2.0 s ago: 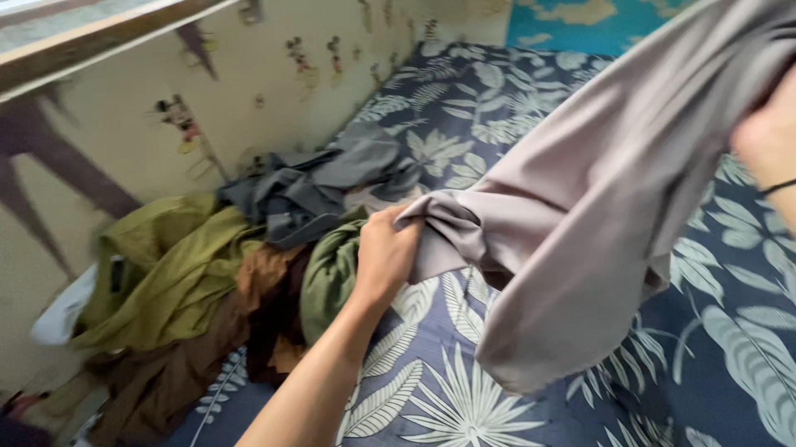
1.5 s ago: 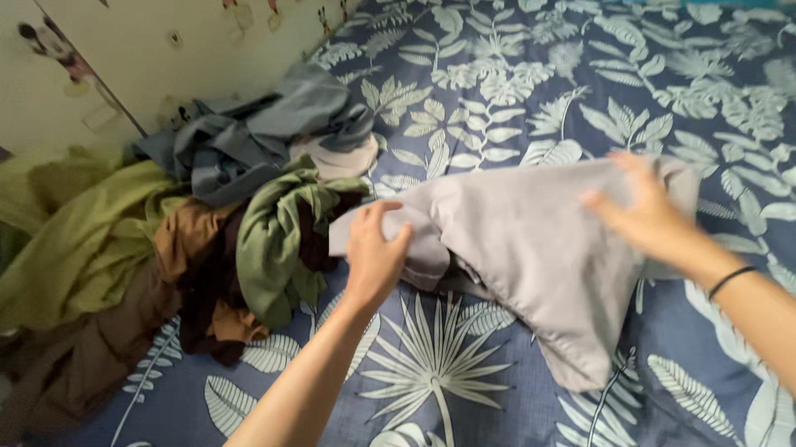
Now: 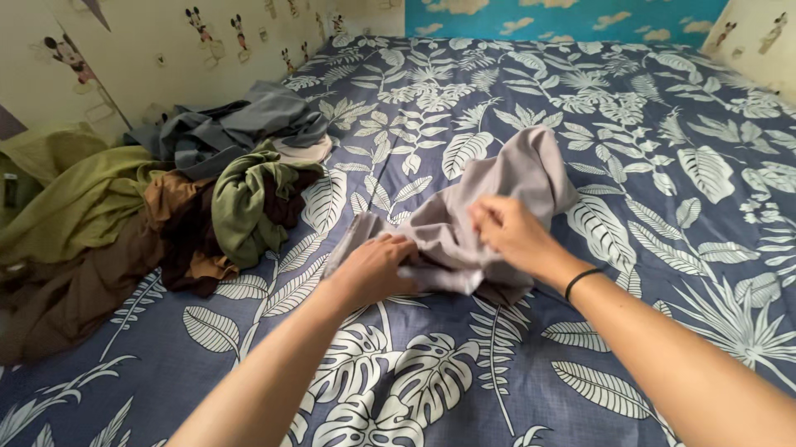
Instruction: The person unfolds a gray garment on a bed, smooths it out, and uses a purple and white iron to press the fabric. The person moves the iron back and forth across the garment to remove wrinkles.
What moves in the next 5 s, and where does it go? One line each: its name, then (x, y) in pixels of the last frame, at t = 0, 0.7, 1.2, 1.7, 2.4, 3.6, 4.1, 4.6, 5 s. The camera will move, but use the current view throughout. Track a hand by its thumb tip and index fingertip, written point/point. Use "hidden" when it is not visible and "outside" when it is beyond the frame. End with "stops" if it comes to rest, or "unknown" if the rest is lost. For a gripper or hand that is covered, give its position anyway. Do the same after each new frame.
gray short-sleeved shirt: (479, 217) (485, 217) (456, 207) (503, 225) (577, 249) (556, 310) (530, 288) (531, 277) (549, 287)
left hand: (420, 286)/(415, 259) (408, 238)/(400, 241) (377, 215)/(374, 219) (430, 230)/(423, 229) (462, 158)/(451, 157) (454, 333)/(441, 286) (433, 250)/(423, 236) (401, 248)/(389, 231) (387, 201)/(399, 197)
right hand: (472, 213)/(475, 223) (445, 293)/(455, 273) (453, 249)/(450, 197) (610, 253)/(602, 240) (710, 185)/(729, 152) (576, 348)/(611, 308) (553, 285)/(572, 257) (594, 281)/(599, 273) (674, 243)/(665, 247)

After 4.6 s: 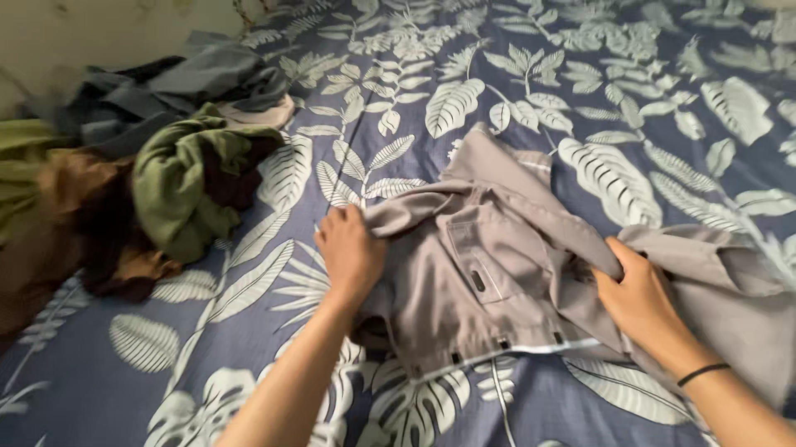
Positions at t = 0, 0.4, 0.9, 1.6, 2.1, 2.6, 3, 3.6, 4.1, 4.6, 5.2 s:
gray short-sleeved shirt: (522, 267) (547, 290) (520, 329) (531, 316) (532, 344) (568, 273) (570, 204) (585, 249) (617, 265) (652, 264) (656, 284)
left hand: (371, 237)/(357, 217) (342, 188)/(360, 182) (375, 220)/(374, 186) (353, 205)/(350, 155) (464, 325)/(455, 248) (458, 195)/(443, 156) (388, 216)/(399, 184) (576, 390)/(606, 311) (514, 319)/(509, 301) (622, 354)/(604, 251) (563, 264)/(545, 238)
right hand: (594, 268)/(600, 259) (701, 231)/(687, 234) (619, 295)/(612, 282) (680, 199)/(649, 232) (595, 335)/(606, 282) (641, 222)/(624, 201) (601, 297)/(615, 262) (565, 372)/(558, 313) (781, 248)/outside (686, 325)/(661, 281) (759, 281)/(745, 267)

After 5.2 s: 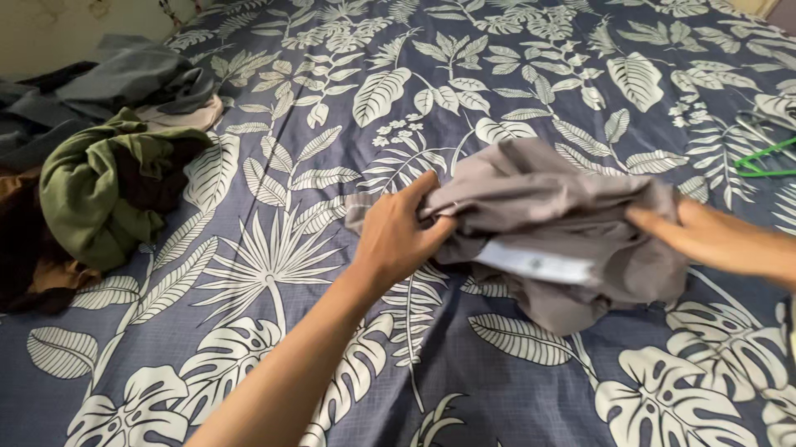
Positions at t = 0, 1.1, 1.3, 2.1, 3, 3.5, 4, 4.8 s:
gray short-sleeved shirt: (547, 230) (552, 223) (556, 227) (590, 304) (501, 258) (506, 270) (510, 262) (471, 174)
left hand: (450, 217)/(435, 197) (469, 254)/(456, 224) (511, 261)/(498, 222) (502, 161)/(464, 176) (313, 176)/(304, 147) (505, 169)/(510, 162) (364, 145)/(355, 139) (271, 177)/(249, 193)
right hand: (639, 217)/(634, 207) (687, 237)/(723, 164) (664, 283)/(687, 157) (620, 177)/(644, 180) (545, 210)/(570, 179) (555, 243)/(544, 221) (643, 218)/(627, 209) (604, 222)/(622, 233)

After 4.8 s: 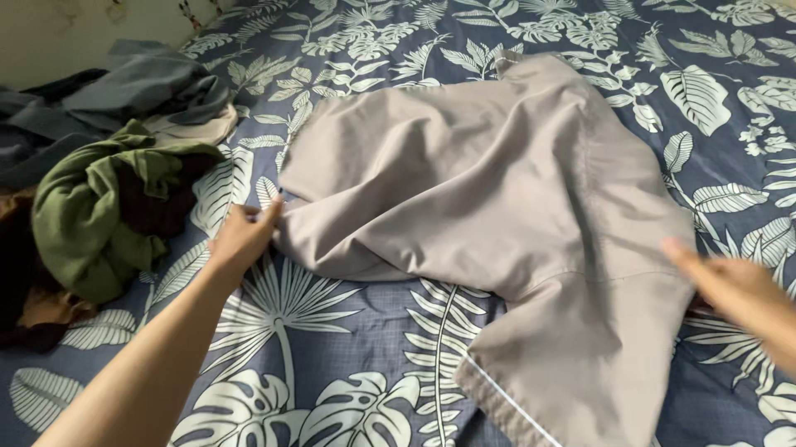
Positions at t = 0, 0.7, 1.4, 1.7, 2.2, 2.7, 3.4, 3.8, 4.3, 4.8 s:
gray short-sleeved shirt: (504, 205) (501, 204) (495, 236) (498, 221) (486, 227) (499, 227) (461, 230) (473, 235) (483, 224) (492, 243)
left hand: (280, 202)/(257, 217) (266, 271)/(273, 277) (270, 281)/(244, 258) (434, 244)/(439, 209) (454, 243)/(437, 203) (401, 271)/(378, 227) (225, 273)/(215, 284) (240, 344)/(243, 355) (216, 330)/(236, 331) (264, 301)/(257, 278)
right hand: (661, 265)/(681, 276) (724, 323)/(718, 343) (776, 293)/(783, 277) (493, 250)/(480, 211) (651, 218)/(671, 184) (719, 275)/(750, 235) (428, 352)/(415, 292) (600, 314)/(600, 268) (723, 318)/(749, 329) (717, 299)/(731, 296)

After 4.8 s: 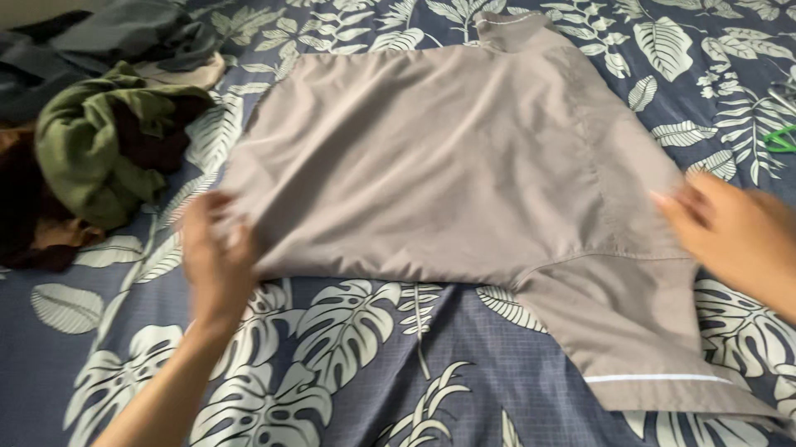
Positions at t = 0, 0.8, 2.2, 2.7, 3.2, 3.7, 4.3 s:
gray short-sleeved shirt: (460, 168) (453, 176) (475, 165) (465, 171) (474, 177) (472, 164) (490, 156)
left hand: (250, 221)/(242, 200) (680, 245)/(631, 216) (687, 257)/(653, 245) (585, 375)/(586, 360) (328, 95)/(334, 79) (388, 64)/(386, 47) (418, 46)/(415, 40)
right hand: (650, 216)/(663, 216) (625, 105)/(618, 120) (644, 132)/(680, 94) (637, 182)/(684, 141) (619, 69)/(662, 71) (593, 61)/(609, 56) (622, 46)/(635, 45)

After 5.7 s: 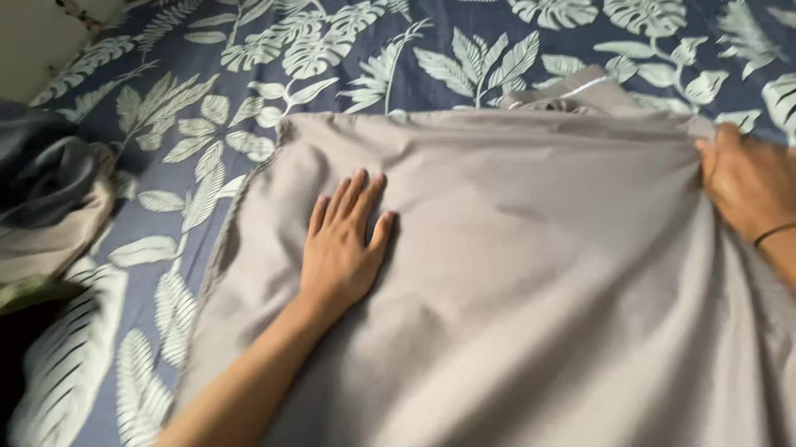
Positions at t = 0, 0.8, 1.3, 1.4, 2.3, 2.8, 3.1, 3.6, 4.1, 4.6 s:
gray short-sleeved shirt: (498, 279) (509, 338) (504, 334) (495, 330) (521, 345) (542, 370) outside outside (533, 365) outside
left hand: (386, 213)/(371, 172) (305, 284)/(275, 243) (234, 320)/(200, 356) (231, 337)/(199, 368) (177, 418)/(174, 415) outside outside outside outside outside
right hand: (702, 145)/(731, 156) (569, 337)/(585, 273) (617, 343)/(630, 277) (670, 329)/(686, 265) outside outside outside outside outside outside

